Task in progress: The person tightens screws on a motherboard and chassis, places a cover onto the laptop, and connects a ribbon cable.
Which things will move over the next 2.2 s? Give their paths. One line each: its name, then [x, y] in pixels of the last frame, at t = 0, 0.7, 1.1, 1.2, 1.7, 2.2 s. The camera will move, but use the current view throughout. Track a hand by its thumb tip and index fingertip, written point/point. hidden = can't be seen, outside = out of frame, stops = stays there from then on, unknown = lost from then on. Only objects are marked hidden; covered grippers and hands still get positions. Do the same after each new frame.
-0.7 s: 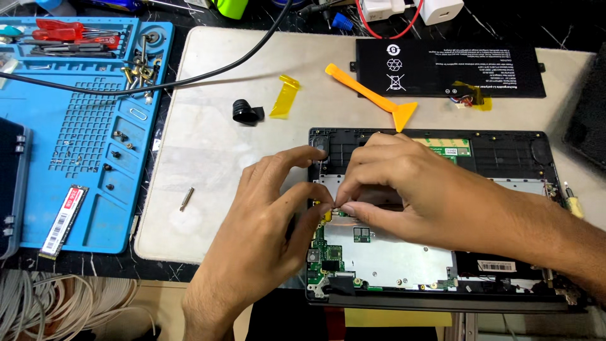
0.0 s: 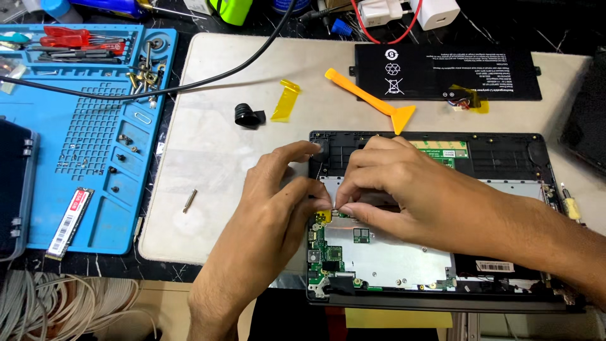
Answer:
left hand: [317, 196]/[320, 204] [326, 205]/[327, 208] [328, 205]/[328, 206] [327, 205]/[329, 206] stops

